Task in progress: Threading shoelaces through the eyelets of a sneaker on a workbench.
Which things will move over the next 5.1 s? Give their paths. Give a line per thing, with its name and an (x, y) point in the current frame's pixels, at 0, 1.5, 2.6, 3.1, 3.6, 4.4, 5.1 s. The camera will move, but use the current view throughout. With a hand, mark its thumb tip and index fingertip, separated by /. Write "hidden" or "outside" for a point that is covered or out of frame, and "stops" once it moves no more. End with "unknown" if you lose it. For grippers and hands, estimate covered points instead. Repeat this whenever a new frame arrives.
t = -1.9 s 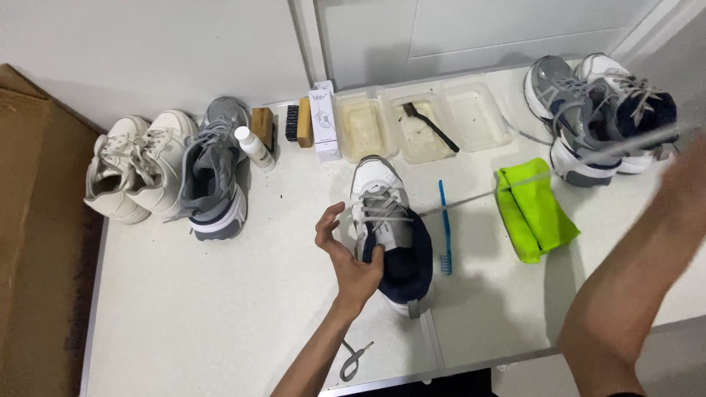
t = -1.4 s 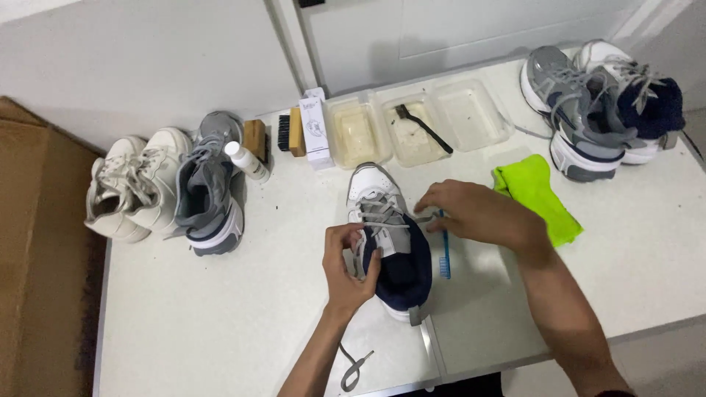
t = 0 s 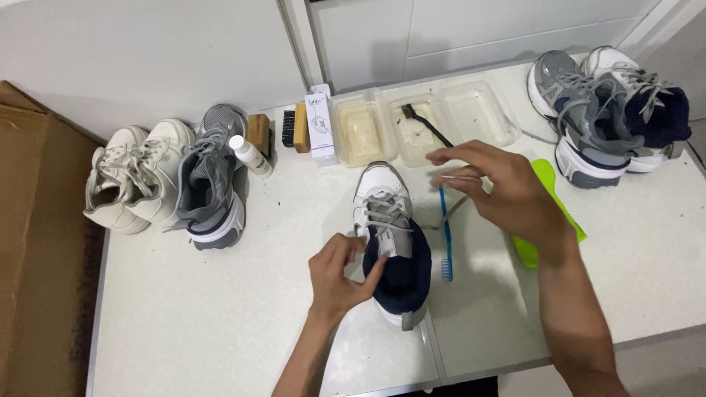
grey shoelace: (408, 221) (377, 220) (373, 229) (364, 230) (365, 241) (361, 247) (358, 245)
left hand: (383, 256)/(365, 253) (366, 246)/(364, 253) (365, 244)/(358, 242) (349, 235)/(350, 241) (153, 244)/(139, 260) (347, 302)/(356, 305) (349, 293)/(346, 285)
right hand: (454, 184)/(428, 156) (377, 251)/(358, 223) (365, 253)/(358, 225) (375, 256)/(361, 229) (388, 251)/(383, 199) (383, 252)/(381, 205) (383, 251)/(380, 206)

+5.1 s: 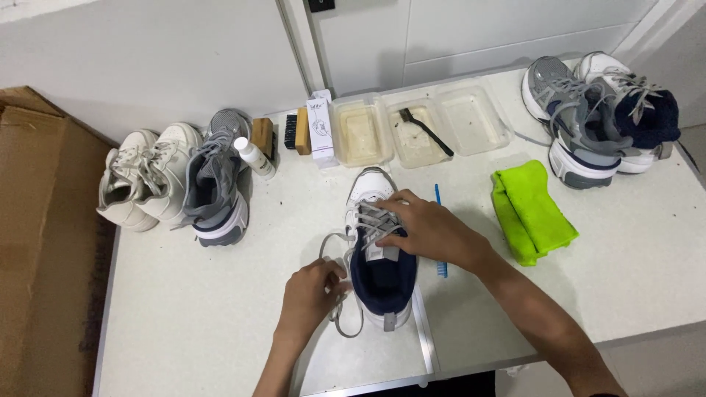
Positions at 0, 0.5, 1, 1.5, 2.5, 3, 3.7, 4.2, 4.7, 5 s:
grey shoelace: (355, 243) (354, 242) (352, 237) (369, 222) stops
left hand: (346, 290)/(343, 282) (321, 275)/(323, 268) (271, 221)/(286, 225) (373, 242)/(383, 234) (389, 239)/(389, 235) (387, 238)/(388, 236) (392, 241)/(393, 240) stops
right hand: (378, 247)/(375, 204) (377, 248)/(376, 207) (389, 257)/(385, 209) (396, 244)/(391, 211) (400, 232)/(402, 232) (402, 232)/(399, 231) (400, 233)/(397, 232) (398, 237)/(398, 233) (397, 238)/(396, 233) (397, 238)/(392, 229)

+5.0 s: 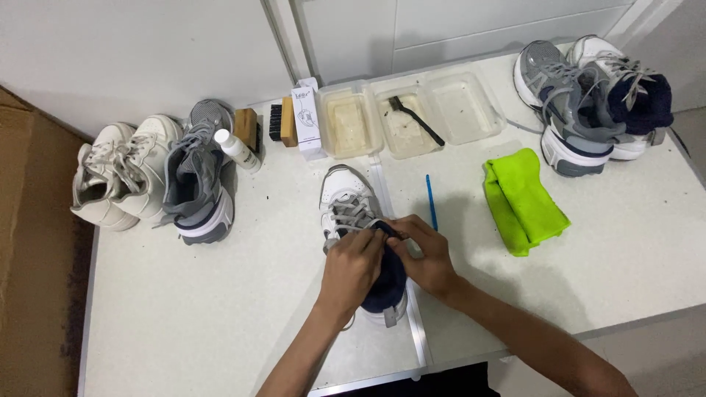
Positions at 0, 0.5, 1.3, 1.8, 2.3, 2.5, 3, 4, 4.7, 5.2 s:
left hand: (380, 238)/(383, 239) (377, 237)/(382, 236) (378, 246)/(384, 242) (383, 244)/(384, 239) (375, 243)/(373, 245) (374, 248)/(378, 247) (375, 250)/(368, 253) (378, 241)/(382, 241) (382, 241)/(379, 226) (378, 236)/(377, 230)

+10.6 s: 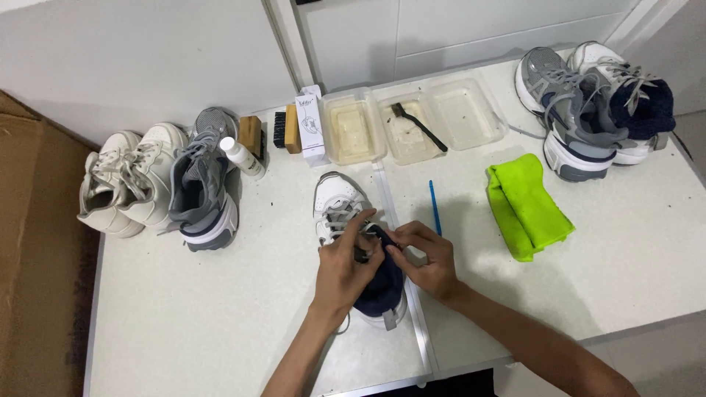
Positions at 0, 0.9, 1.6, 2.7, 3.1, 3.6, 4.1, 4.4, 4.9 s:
white and navy sneaker: (360, 249) (361, 250) (359, 249) (374, 252) stops
grey shoelace: (345, 222) (345, 222) (346, 221) (401, 239) (376, 232) (372, 217) (382, 214) (382, 211) (370, 219)
left hand: (377, 245)/(375, 209) (384, 243)/(376, 221) (383, 244)/(378, 213) (368, 262)/(335, 231) (334, 267)/(332, 289) (374, 188)/(365, 182) (378, 238)/(358, 188) (398, 233)/(378, 197) (382, 205)/(371, 194)
right hand: (386, 247)/(385, 237) (395, 231)/(392, 226) (389, 240)/(388, 228) (653, 51)/(655, 63) (441, 133)/(421, 131) (371, 192)/(359, 199) (383, 170)/(372, 126) (394, 159)/(366, 145) (356, 178)/(338, 166)

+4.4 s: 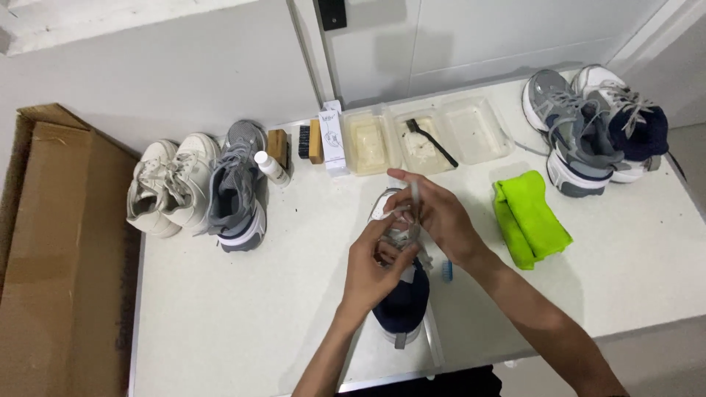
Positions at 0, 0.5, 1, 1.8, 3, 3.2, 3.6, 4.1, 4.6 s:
grey shoelace: (406, 228) (397, 236) (407, 230) (392, 229) (387, 228) (388, 228) (390, 231) (399, 232) (391, 233)
left hand: (419, 248)/(401, 214) (406, 224)/(397, 214) (401, 223)/(401, 225) (386, 209)/(382, 210) (368, 203)/(362, 211) (368, 203)/(363, 211) (371, 208)/(366, 208) (383, 212)/(401, 206) (373, 203)/(381, 197)
right hand: (418, 186)/(392, 170) (388, 204)/(371, 191) (404, 173)/(390, 162) (394, 239)/(393, 224) (387, 258)/(398, 205) (386, 257)/(388, 213) (396, 227)/(398, 203) (400, 208)/(396, 197) (398, 246)/(388, 187)

